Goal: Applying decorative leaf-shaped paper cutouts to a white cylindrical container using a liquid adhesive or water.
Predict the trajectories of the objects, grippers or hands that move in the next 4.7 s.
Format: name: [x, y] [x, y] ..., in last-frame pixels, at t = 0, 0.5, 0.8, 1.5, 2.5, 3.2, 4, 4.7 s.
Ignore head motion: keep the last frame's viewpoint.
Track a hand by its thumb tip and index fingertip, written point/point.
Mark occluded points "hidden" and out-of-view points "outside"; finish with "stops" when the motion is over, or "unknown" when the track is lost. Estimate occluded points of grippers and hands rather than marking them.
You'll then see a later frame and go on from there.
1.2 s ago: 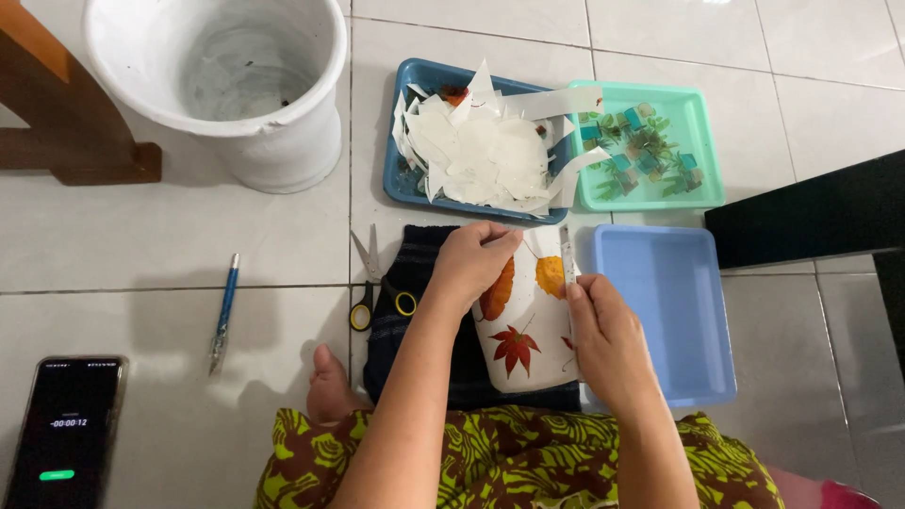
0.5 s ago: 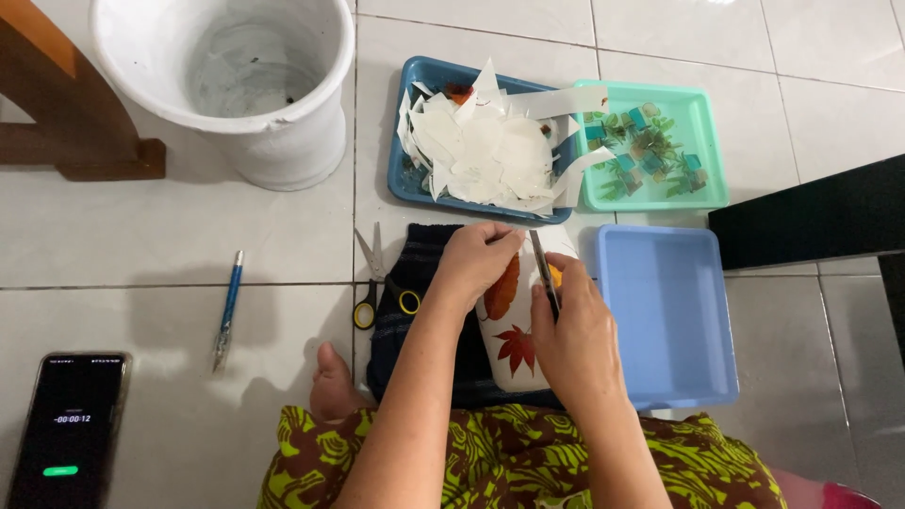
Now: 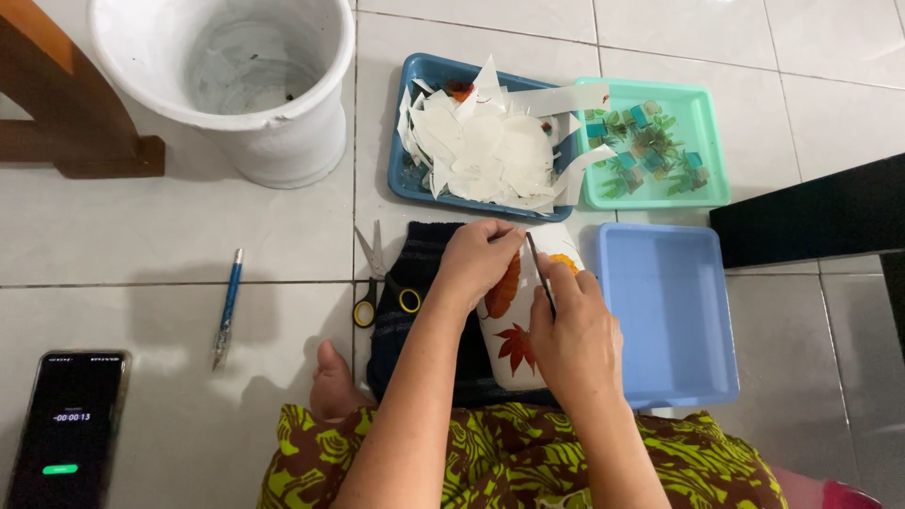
slim metal cutter tool: [540, 271] [552, 278] [559, 282] [545, 301] [568, 274] [671, 262] [693, 247] [702, 247]
left hand: [523, 235]/[525, 239] [529, 236]/[528, 241] [527, 235]/[527, 241] [526, 229]/[523, 241] [515, 226]/[519, 227] [446, 184]/[462, 183] [421, 161]/[421, 161] [486, 133]/[489, 128]
right hand: [543, 290]/[542, 267] [558, 298]/[551, 276] [568, 298]/[555, 279] [546, 327]/[548, 295] [571, 296]/[575, 278] [675, 282]/[669, 268] [695, 267]/[689, 252] [703, 268]/[694, 252]

